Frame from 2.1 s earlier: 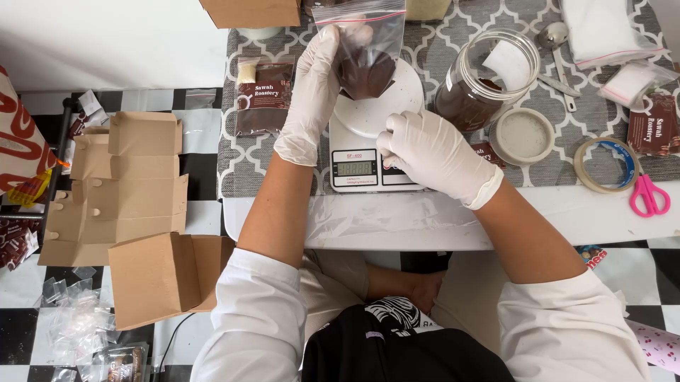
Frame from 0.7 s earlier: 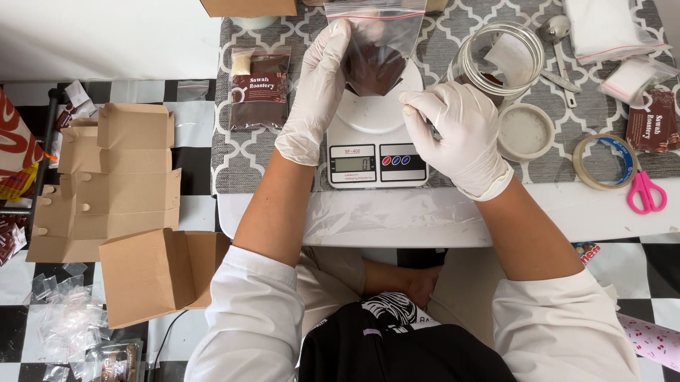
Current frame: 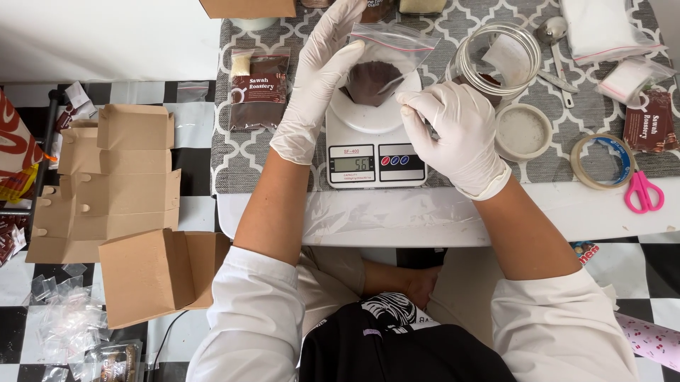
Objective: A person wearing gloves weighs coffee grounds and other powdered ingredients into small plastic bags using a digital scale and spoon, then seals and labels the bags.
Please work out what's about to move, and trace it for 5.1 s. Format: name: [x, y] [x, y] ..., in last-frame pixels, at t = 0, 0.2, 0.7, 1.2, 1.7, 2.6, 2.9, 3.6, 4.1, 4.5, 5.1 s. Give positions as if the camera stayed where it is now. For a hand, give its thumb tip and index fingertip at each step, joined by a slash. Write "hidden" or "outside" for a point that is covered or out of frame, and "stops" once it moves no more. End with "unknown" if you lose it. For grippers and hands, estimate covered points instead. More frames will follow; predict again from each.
clear zip bag of coffee grounds: [379, 67] [379, 67] [379, 67] [378, 66] [391, 69] [385, 68] [386, 67] [391, 66] [392, 67] [395, 59] [397, 59]
metal tablespoon: [552, 80] [552, 80] [552, 80] [552, 80] [552, 80] outside outside outside outside [438, 15] [460, 0]
left hand: [360, 47]/outside [359, 45]/outside [361, 46]/[363, 7] [362, 46]/[359, 48] [365, 47]/[358, 45] [367, 47]/[362, 48] [367, 46]/[364, 49] [368, 47]/[367, 49] [371, 48]/[369, 38] [402, 94]/[398, 51] [389, 57]/[382, 40]
right hand: [414, 98]/[404, 97] [413, 100]/[402, 96] [413, 100]/[403, 97] [431, 46]/[433, 44] [569, 28]/[576, 23] outside outside outside outside outside/[430, 6] outside

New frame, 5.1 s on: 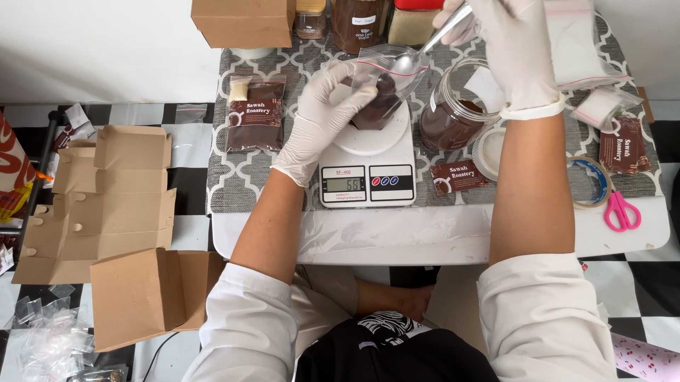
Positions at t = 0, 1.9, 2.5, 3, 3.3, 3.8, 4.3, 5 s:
clear zip bag of coffee grounds: [380, 90] [378, 95] [378, 89] [354, 68] [359, 71] [367, 73] [375, 83] [375, 83]
metal tablespoon: [433, 41] [541, 51] [511, 36] [564, 57] [561, 60] [554, 60] stops
left hand: [373, 88]/[367, 73] [365, 92]/[352, 86] [369, 83]/[384, 78] [322, 56]/[334, 51] [328, 57]/[341, 48] [339, 58]/[359, 58] [339, 61]/[334, 33] [345, 67]/[338, 34]
right hand: outside/[451, 11] [608, 32]/[580, 38] [614, 32]/[596, 37] [634, 41]/[604, 48] [623, 42]/[592, 50] [609, 40]/[586, 42] [607, 41]/[584, 44] [599, 43]/[574, 50]

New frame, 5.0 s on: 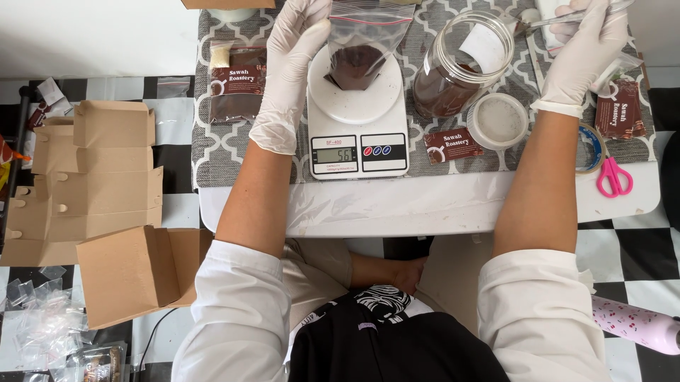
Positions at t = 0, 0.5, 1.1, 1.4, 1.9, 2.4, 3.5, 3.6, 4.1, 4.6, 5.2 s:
clear zip bag of coffee grounds: [362, 47] [366, 47] [344, 31] [339, 33] [341, 34] [343, 36] [360, 41] [361, 41] [373, 54] stops
metal tablespoon: [552, 20] [536, 51] [524, 61] stops
left hand: [330, 28]/outside [353, 45]/[356, 30] [319, 10]/[339, 8] [310, 10]/[321, 32] [311, 10]/[328, 22] [313, 16]/[322, 2] [331, 20]/[353, 16] [332, 20]/[352, 17] [343, 36]/[338, 1] [334, 34]/outside [338, 31]/outside
right hand: [601, 1]/[574, 9] [533, 59]/[520, 50] [395, 141]/[374, 144] [389, 145]/[375, 153] [387, 140]/[371, 154] [386, 138]/[379, 152] [399, 107]/[369, 112] stops

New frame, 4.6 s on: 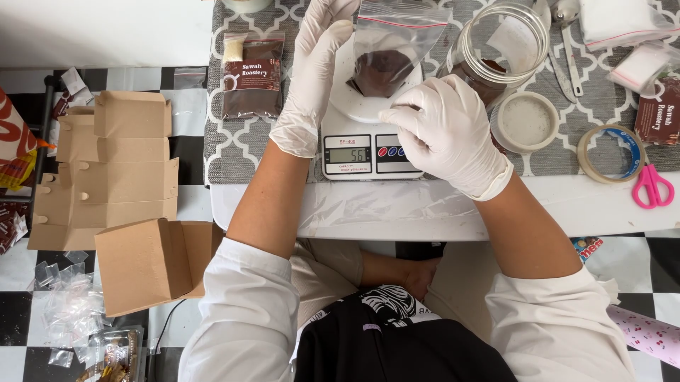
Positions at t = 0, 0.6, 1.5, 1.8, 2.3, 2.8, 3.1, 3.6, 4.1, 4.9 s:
clear zip bag of coffee grounds: [389, 53] [389, 53] [389, 53] [391, 50] [382, 43] [382, 48] [384, 59] [397, 68] [402, 55] [402, 55]
glass jar of coffee grounds: [493, 58] [493, 58] [493, 58] [493, 58] [510, 43] [516, 27] [517, 24] [517, 24] [517, 24] [530, 28]
round white jar lid: [525, 122] [525, 122] [525, 122] [525, 122] [525, 122] [525, 122] [525, 122] [525, 122] [541, 120] outside
left hand: [350, 30]/outside [353, 26]/outside [370, 33]/[361, 2] [382, 36]/[387, 15] [361, 22]/[378, 17] [371, 29]/[378, 20] [376, 32]/[382, 31] [385, 41]/[393, 37] [453, 63]/[474, 42] [543, 89]/[471, 29]
right hand: [415, 107]/[386, 112] [416, 108]/[387, 113] [440, 87]/[410, 75] [466, 85]/outside [471, 71]/outside [483, 49]/outside [488, 22]/outside [435, 53]/[431, 53] [527, 159]/[532, 90] [548, 39]/outside

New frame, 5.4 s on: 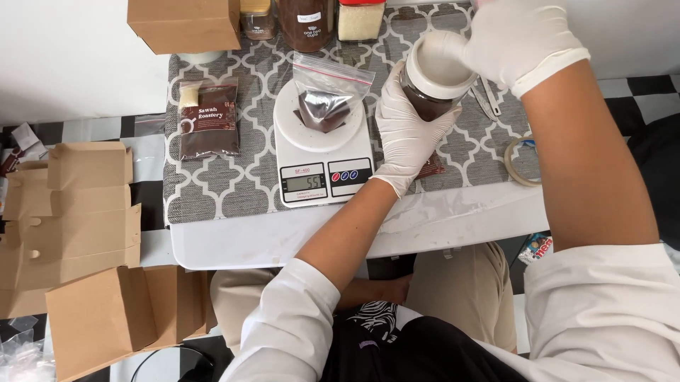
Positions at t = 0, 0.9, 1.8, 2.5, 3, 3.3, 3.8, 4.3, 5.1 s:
clear zip bag of coffee grounds: [327, 95] [327, 95] [327, 95] [327, 95] [327, 95] [327, 95] [321, 99] [331, 100] [333, 109]
glass jar of coffee grounds: [433, 83] [435, 83] [422, 72] [405, 8] outside stops
round white jar lid: [442, 64] [439, 67] [438, 39] hidden hidden hidden hidden hidden hidden
left hand: [460, 109]/[402, 63] [459, 110]/[401, 63] [466, 116]/[388, 70] [457, 121]/[425, 79] [438, 105]/[454, 69] [389, 60]/[391, 17] [332, 110]/[325, 75] [341, 110]/[333, 89] [345, 94]/[339, 77]
right hand: [427, 44]/[468, 35] [416, 65]/[455, 49] [433, 70]/[435, 44] [430, 5]/[436, 2] unknown

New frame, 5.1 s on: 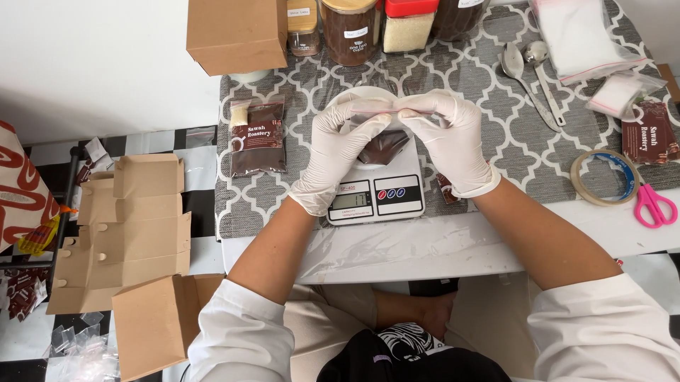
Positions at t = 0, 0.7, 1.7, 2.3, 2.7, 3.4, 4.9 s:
clear zip bag of coffee grounds: [382, 134] [381, 133] [383, 134] [391, 132] [389, 129] [374, 121] [374, 124]
left hand: [395, 119]/[389, 102] [387, 118]/[379, 103] [382, 118]/[378, 107] [374, 109]/[390, 118] [367, 100]/[387, 109] [356, 105]/[342, 72] [373, 137]/[369, 118]
right hand: [396, 114]/[400, 103] [402, 112]/[405, 101] [402, 110]/[406, 101] [410, 104]/[409, 97] [404, 111]/[403, 100] [386, 126]/[383, 112] [373, 137]/[377, 117]

